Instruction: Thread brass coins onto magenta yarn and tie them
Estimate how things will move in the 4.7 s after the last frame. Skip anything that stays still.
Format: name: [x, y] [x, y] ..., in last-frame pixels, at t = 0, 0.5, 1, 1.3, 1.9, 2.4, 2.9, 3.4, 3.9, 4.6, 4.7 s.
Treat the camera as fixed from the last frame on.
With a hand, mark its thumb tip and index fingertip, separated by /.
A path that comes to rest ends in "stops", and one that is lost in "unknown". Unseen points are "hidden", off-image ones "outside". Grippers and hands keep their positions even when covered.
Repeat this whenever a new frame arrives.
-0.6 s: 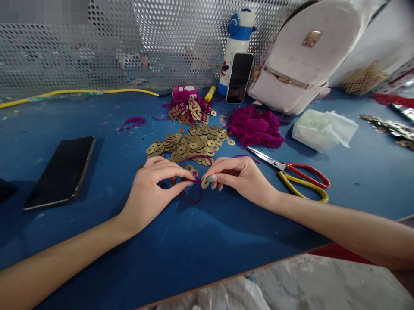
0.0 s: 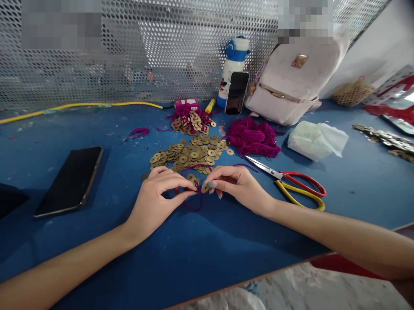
brass coin: [205, 188] [205, 190] [205, 190] [211, 181] [206, 191] [206, 192] [206, 193] [204, 194] [207, 185] [204, 193] [204, 192]
right hand: [208, 184]/[204, 186] [206, 187]/[204, 188] [207, 188]/[204, 189] [211, 178]/[210, 179] [208, 185]/[204, 186] [207, 188]/[206, 190] [206, 188]/[204, 187] [207, 190]/[206, 188] [208, 182]/[208, 182] [206, 189]/[205, 188] [205, 189]/[205, 188]

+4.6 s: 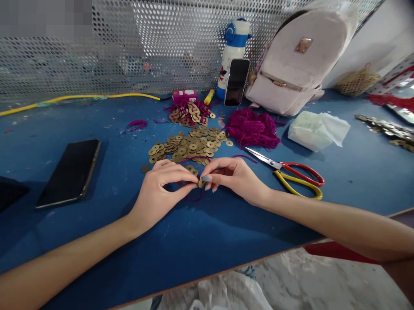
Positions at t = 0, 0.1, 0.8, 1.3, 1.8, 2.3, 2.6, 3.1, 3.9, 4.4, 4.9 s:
magenta yarn strand: [197, 187] [197, 187] [199, 185] [200, 186] [201, 187] [203, 186] [201, 185] [201, 181] [199, 181] [204, 178] [204, 175]
brass coin: [202, 183] [202, 182] [203, 177] [200, 181] [202, 180] [204, 178] [201, 177] [200, 173] [199, 174] [195, 172] [218, 169]
left hand: [196, 181]/[198, 184] [196, 182]/[200, 184] [197, 183]/[202, 180] [196, 183]/[197, 184] [198, 184]/[198, 186] [197, 183]/[200, 177] [197, 180]/[197, 180] [193, 176]/[193, 176] [193, 176]/[193, 178] [192, 176]/[196, 170] [181, 169]/[184, 161]
right hand: [203, 179]/[203, 178] [203, 179]/[203, 178] [205, 173]/[205, 171] [206, 182]/[201, 181] [212, 183]/[204, 183] [209, 173]/[208, 177] [208, 173]/[208, 177] [210, 174]/[210, 177] [203, 186]/[206, 177] [214, 161]/[219, 175] [237, 132]/[229, 145]

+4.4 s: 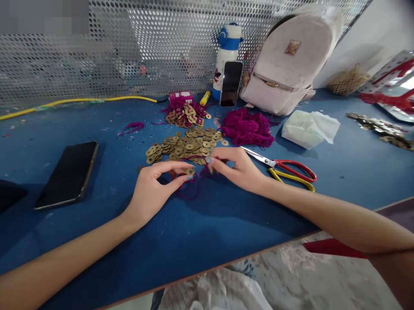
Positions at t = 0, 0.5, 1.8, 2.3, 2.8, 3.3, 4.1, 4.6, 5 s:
magenta yarn strand: [199, 177] [199, 174] [202, 158] [209, 154] [194, 174] [199, 183] [199, 184] [194, 193] [202, 195]
brass coin: [191, 171] [212, 168] [187, 170] [188, 173] [181, 172] [181, 170] [180, 172] [192, 178] [192, 176]
left hand: [188, 175]/[191, 169] [177, 169]/[179, 161] [181, 173]/[185, 162] [183, 176]/[187, 175] [181, 171]/[180, 170] [180, 169]/[179, 169] [180, 170]/[179, 169] [189, 180]/[192, 178] [188, 177]/[188, 172]
right hand: [208, 160]/[213, 174] [229, 132]/[223, 144] [274, 89]/[282, 97] [295, 88]/[301, 100] [243, 122]/[236, 104] [236, 152]/[234, 152] [223, 159]/[216, 159] [198, 191]/[194, 194] [200, 192]/[197, 197]

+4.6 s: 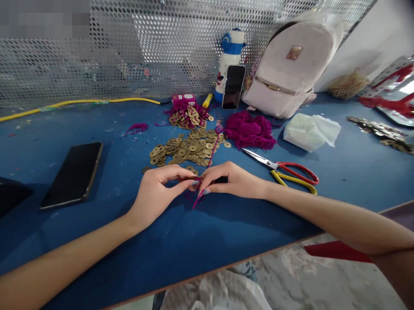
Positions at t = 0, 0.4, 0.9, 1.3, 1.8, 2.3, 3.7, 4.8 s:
magenta yarn strand: [199, 194] [207, 196] [204, 197] [205, 197] stops
brass coin: [197, 179] [198, 177] [195, 175] [197, 176] [198, 177] [199, 180] [203, 183] [205, 184]
brass coin: hidden hidden hidden [190, 173] [191, 173] [193, 174] [195, 179] [197, 181]
left hand: [194, 181]/[197, 179] [194, 178]/[194, 173] [191, 176]/[192, 172] [193, 177]/[192, 170] [193, 177]/[192, 169] [194, 181]/[192, 175] [197, 184]/[196, 173] [199, 185]/[197, 180]
right hand: [203, 191]/[199, 195] [204, 193]/[201, 198] [212, 172]/[211, 174] [210, 167]/[209, 169] [208, 172]/[208, 174] [207, 178]/[203, 177] [209, 176]/[204, 181] [209, 181]/[202, 184]

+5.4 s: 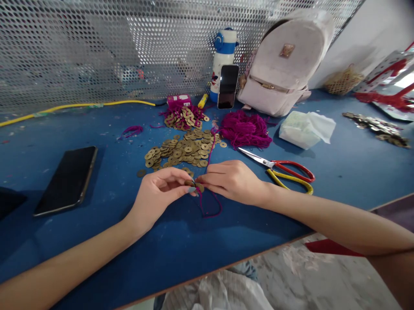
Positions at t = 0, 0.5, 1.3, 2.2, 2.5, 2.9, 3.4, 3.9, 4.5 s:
magenta yarn strand: [202, 200] [200, 198] [202, 198] [205, 197] [206, 191] [203, 175] [211, 169] [207, 165] [220, 157]
brass coin: [200, 187] [198, 182] [197, 182] [197, 186] [198, 185] [194, 182] [195, 184] [191, 176] [191, 181]
brass coin: [191, 183] [188, 180] [189, 180] [190, 181] [190, 181] [188, 178] [187, 181] [181, 175] [187, 176]
left hand: [193, 188]/[191, 182] [192, 184]/[187, 178] [193, 185]/[188, 179] [194, 187]/[191, 179] [193, 187]/[191, 179] [189, 184]/[188, 176] [190, 184]/[189, 177] [184, 177]/[180, 175] [185, 174]/[186, 175]
right hand: [202, 186]/[201, 185] [201, 191]/[199, 191] [205, 188]/[201, 190] [203, 183]/[198, 188] [207, 173]/[201, 178] [240, 121]/[240, 127] [238, 128]/[235, 114] [220, 158]/[226, 176] [249, 129]/[247, 157]

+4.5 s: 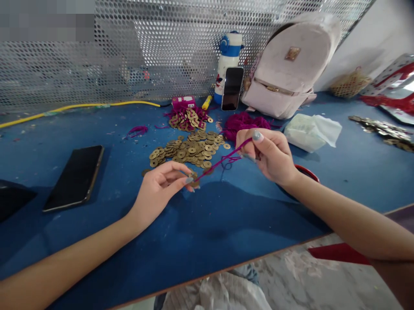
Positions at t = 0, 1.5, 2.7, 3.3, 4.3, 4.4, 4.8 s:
magenta yarn strand: [224, 158] [214, 158] [212, 156] [213, 151] [207, 170] [203, 181] [206, 179]
left hand: [190, 174]/[190, 175] [190, 177]/[203, 179] [194, 180]/[191, 173] [188, 170]/[183, 164] [191, 180]/[194, 178] [197, 187]/[201, 182] [201, 192]/[204, 185]
right hand: [254, 131]/[252, 159] [233, 145]/[219, 161] [233, 142]/[221, 159] [233, 140]/[228, 156] [216, 165]/[206, 164] [210, 182]/[201, 180] [209, 186]/[205, 187]

